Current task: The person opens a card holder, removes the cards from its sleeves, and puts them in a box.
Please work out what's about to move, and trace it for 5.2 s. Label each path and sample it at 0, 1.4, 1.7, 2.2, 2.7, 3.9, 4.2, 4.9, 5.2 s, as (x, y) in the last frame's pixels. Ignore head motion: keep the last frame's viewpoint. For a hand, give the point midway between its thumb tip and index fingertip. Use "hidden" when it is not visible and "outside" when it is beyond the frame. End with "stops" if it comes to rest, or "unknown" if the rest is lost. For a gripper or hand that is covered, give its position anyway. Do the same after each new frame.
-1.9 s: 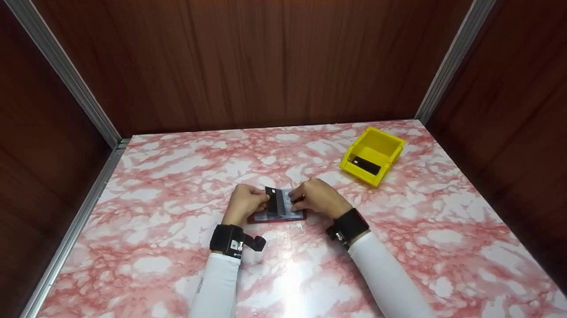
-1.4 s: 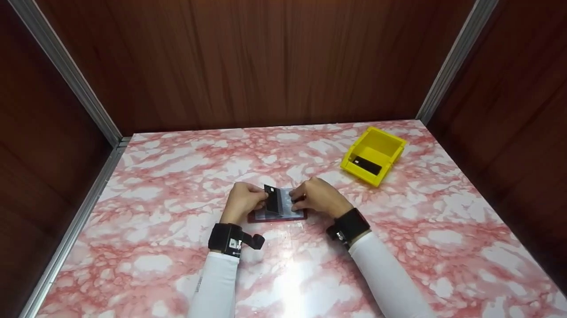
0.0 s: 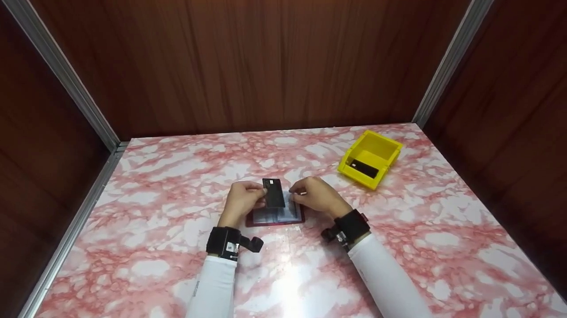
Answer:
black chip card: (274, 193) (282, 194) (282, 192) (282, 190) (288, 185) (361, 153) (366, 154) (358, 165) (353, 164)
right hand: (294, 194) (294, 190) (294, 189) (294, 186) (299, 180) (373, 148) (378, 149) (372, 161) (365, 162)

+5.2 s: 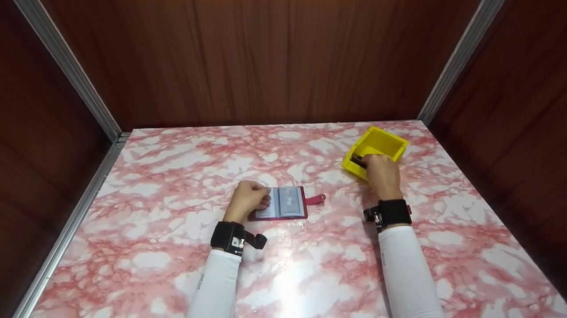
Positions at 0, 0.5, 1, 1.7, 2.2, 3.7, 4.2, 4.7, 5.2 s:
right hand: (370, 159) (371, 160) (372, 160) (370, 166) (367, 169) (298, 198) (297, 198) (295, 199) (290, 200)

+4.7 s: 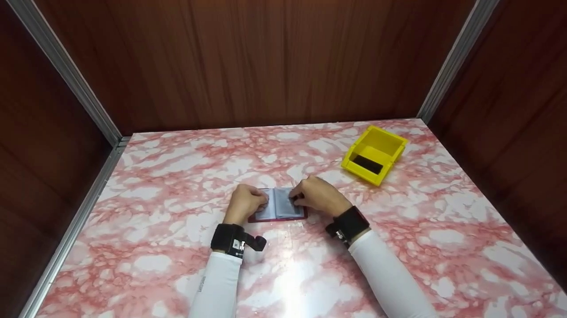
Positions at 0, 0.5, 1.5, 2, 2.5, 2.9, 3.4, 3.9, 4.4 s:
left hand: (271, 197) (271, 197) (267, 193) (262, 189) (260, 188) (256, 186) (257, 186) (258, 186) (261, 185)
right hand: (294, 199) (290, 201) (289, 197) (282, 190) (270, 189) (264, 193) (269, 203) (268, 202) (292, 186)

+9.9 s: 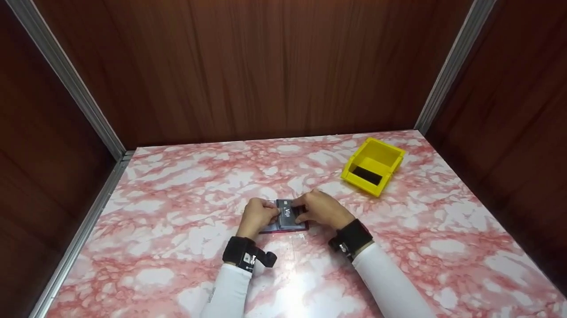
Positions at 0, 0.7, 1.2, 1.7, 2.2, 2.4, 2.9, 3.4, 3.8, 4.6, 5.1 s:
black VIP card: (286, 213) (285, 213) (284, 213) (282, 213) (283, 213) (283, 213) (282, 212) (279, 212) (278, 211) (274, 210) (272, 205)
left hand: (283, 208) (281, 208) (280, 206) (278, 206) (279, 206) (280, 206) (279, 206) (277, 204) (276, 204) (271, 202) (270, 198)

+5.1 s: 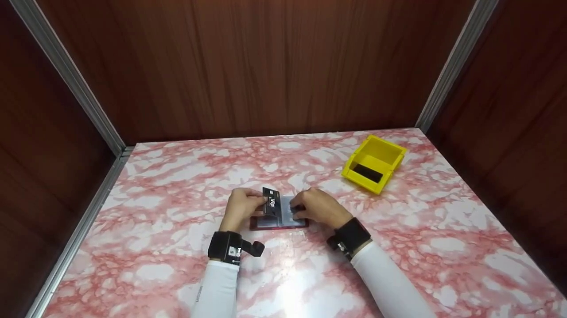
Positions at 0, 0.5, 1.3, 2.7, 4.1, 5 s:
black VIP card: (272, 202) (275, 198) (280, 193) (286, 193) (306, 183) (370, 157)
left hand: (270, 195) (272, 192) (278, 188) (284, 190) (278, 190) (274, 196)
right hand: (295, 212) (294, 211) (295, 191) (300, 187) (317, 177) (376, 149)

